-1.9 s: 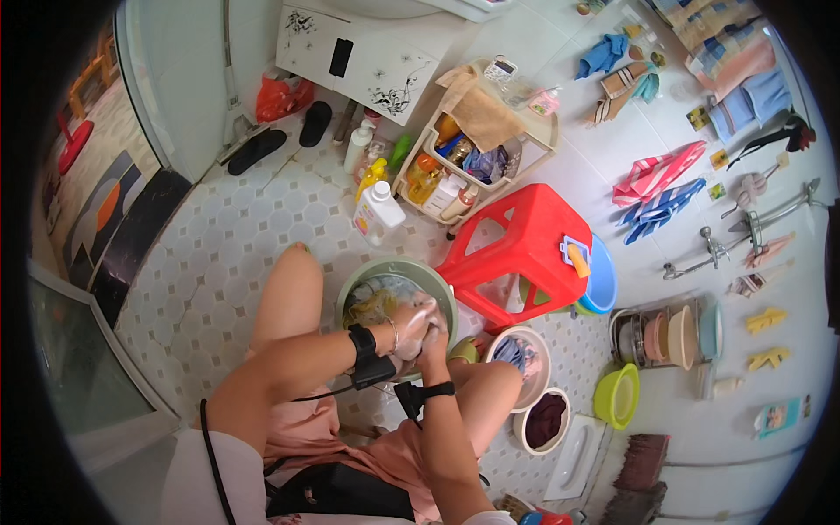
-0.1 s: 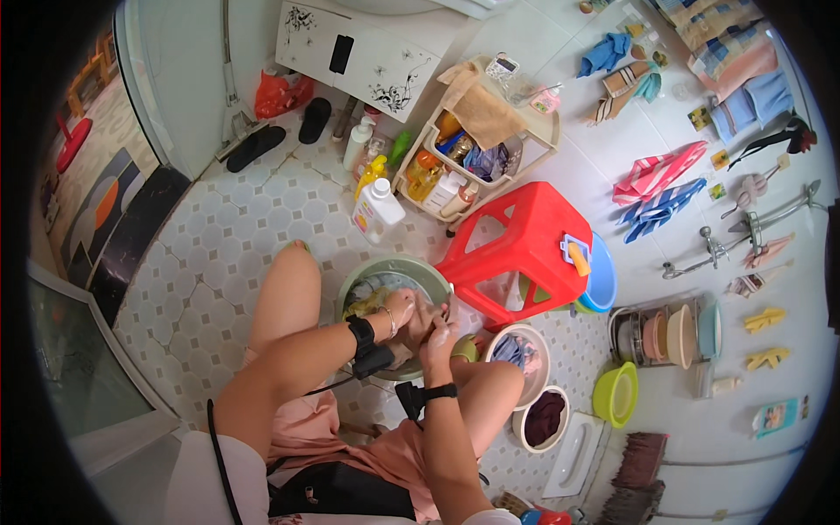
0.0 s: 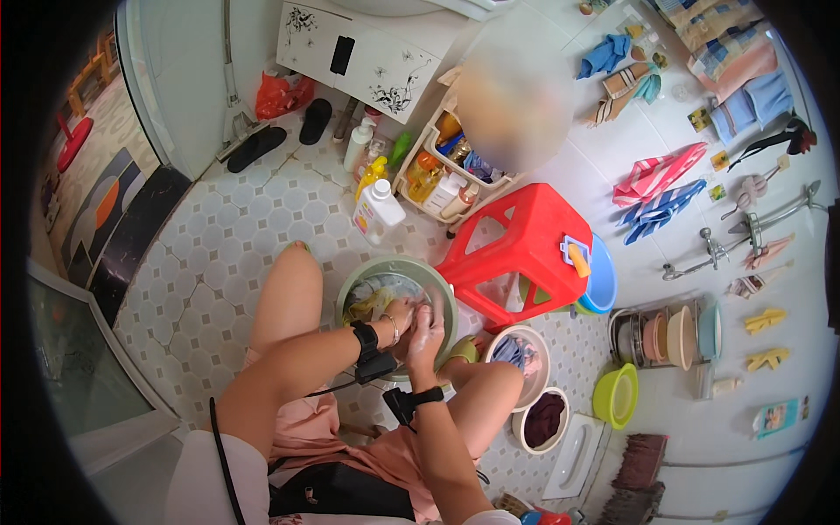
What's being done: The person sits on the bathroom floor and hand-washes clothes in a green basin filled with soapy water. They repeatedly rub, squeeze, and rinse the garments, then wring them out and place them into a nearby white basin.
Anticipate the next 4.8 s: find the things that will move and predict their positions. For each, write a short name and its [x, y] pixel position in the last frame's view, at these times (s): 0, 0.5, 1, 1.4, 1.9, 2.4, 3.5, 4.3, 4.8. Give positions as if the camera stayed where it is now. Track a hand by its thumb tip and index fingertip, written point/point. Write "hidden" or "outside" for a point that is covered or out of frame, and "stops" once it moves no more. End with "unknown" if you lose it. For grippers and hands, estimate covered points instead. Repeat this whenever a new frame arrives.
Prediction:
beige garment: [407, 333] [398, 340] [387, 337] [387, 335] [383, 338] [390, 330] [406, 334] stops
left hand: [409, 302]/[410, 307] [411, 300]/[412, 315] [405, 316]/[402, 318] [384, 277]/[382, 289] [386, 288]/[394, 301] [411, 318]/[413, 307] [411, 302]/[417, 314] [415, 325]/[418, 328] [414, 309]/[415, 318]
right hand: [420, 308]/[428, 294] [418, 311]/[417, 302] [432, 307]/[425, 304] [389, 309]/[390, 317] [391, 306]/[389, 310] [436, 309]/[424, 312] [418, 309]/[417, 312] stops

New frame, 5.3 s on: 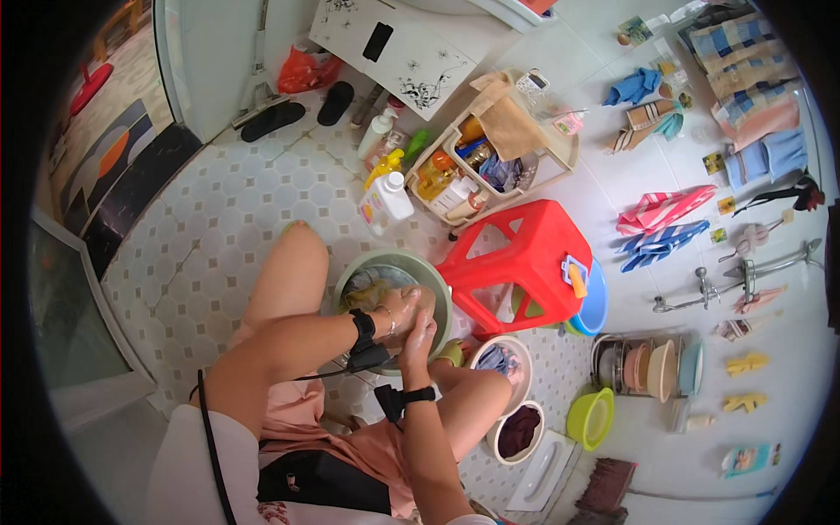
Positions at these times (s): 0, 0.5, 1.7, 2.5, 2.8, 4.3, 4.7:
beige garment: [413, 319] [406, 324] [412, 325] [394, 332] [403, 315] [396, 332] [403, 328]
left hand: [419, 292]/[405, 298] [411, 308]/[401, 316] [422, 305]/[411, 314] [418, 314]/[412, 309] [420, 289]/[409, 287] [424, 292]/[417, 298] [425, 299]/[418, 305]
right hand: [427, 310]/[419, 306] [417, 312]/[413, 321] [420, 313]/[410, 325] [419, 324]/[420, 316] [431, 313]/[427, 321] [423, 311]/[417, 322] [437, 309]/[431, 318]

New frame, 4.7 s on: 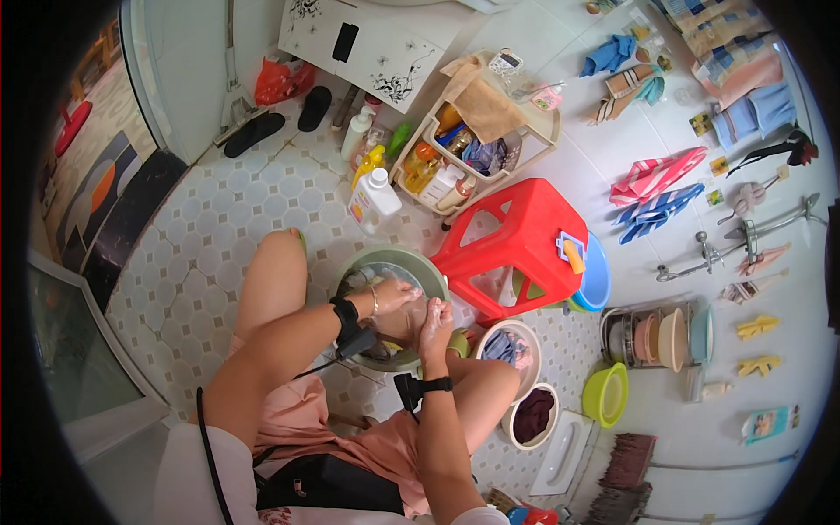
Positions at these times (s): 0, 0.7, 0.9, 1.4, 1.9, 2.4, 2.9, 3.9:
left hand: [420, 291]/[415, 298] [421, 290]/[421, 305] [425, 302]/[421, 308] [407, 280]/[401, 281] [414, 288]/[414, 303] [419, 300]/[419, 314] [421, 292]/[417, 296] [425, 293]/[413, 309]
right hand: [433, 300]/[428, 310] [424, 294]/[419, 299] [435, 296]/[421, 302] [422, 307]/[421, 316] [416, 299]/[409, 306] [424, 297]/[419, 300] [439, 302]/[433, 299] [432, 296]/[421, 305]

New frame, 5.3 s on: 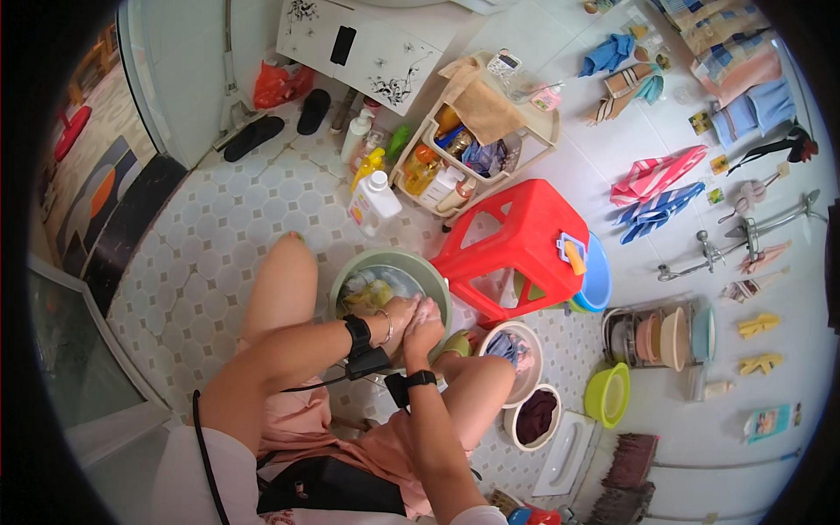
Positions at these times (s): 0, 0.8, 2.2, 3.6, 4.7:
left hand: [419, 296]/[418, 313] [418, 299]/[403, 304] [417, 281]/[404, 303] [421, 295]/[417, 315] [421, 303]/[406, 311]
right hand: [423, 299]/[420, 308] [413, 312]/[413, 317] [406, 310]/[403, 315] [416, 304]/[412, 308] [456, 305]/[451, 312]

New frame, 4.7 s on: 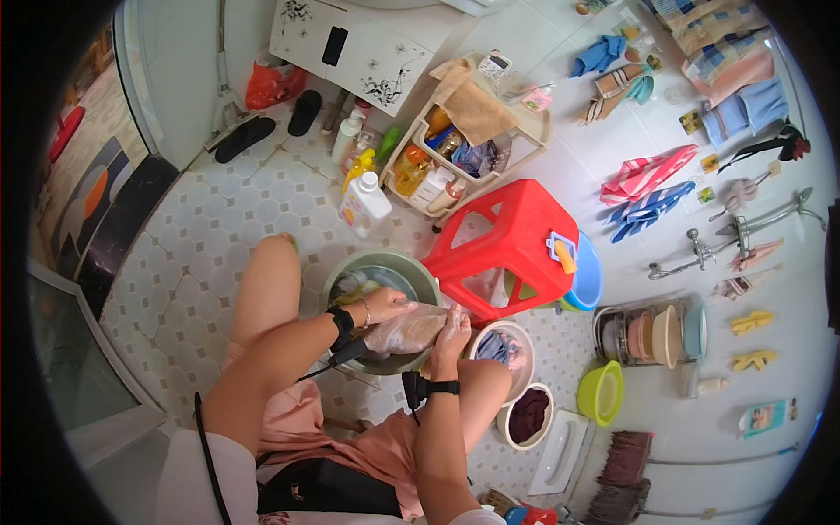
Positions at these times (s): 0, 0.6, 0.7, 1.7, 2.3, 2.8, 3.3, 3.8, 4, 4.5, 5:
beige garment: [407, 329] [398, 326] [396, 325] [402, 329] [396, 325] [393, 340] [402, 333] [386, 328] [397, 330] stops
right hand: [449, 305]/[445, 313] [410, 299]/[405, 307] [409, 300]/[404, 307] [435, 304]/[432, 310] [408, 300]/[406, 306] [414, 303]/[410, 302] [431, 307]/[427, 310] [398, 306]/[396, 306] [414, 299]/[410, 303] [400, 305]/[400, 308] [412, 302]/[408, 309]

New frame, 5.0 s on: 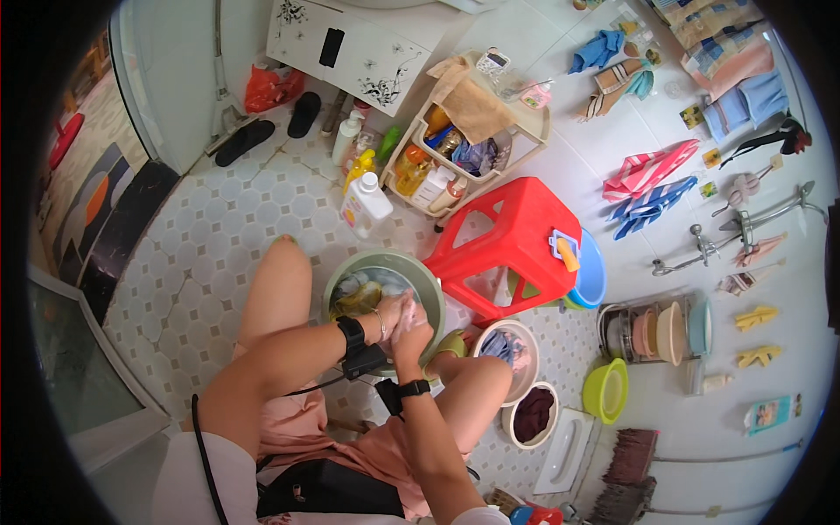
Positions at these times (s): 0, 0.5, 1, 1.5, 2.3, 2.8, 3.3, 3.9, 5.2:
left hand: [412, 289]/[414, 310] [411, 291]/[412, 309] [422, 302]/[403, 305] [409, 303]/[398, 300] [402, 280]/[394, 279] [408, 287]/[408, 300] [406, 289]/[411, 303] [402, 284]/[406, 302] [416, 325]/[413, 322]
right hand: [412, 302]/[408, 308] [417, 299]/[414, 308] [421, 309]/[419, 313] [416, 314]/[417, 316] [408, 325]/[410, 310] [404, 306]/[401, 310] [414, 297]/[414, 306] [399, 305]/[399, 304] [442, 298]/[435, 295]

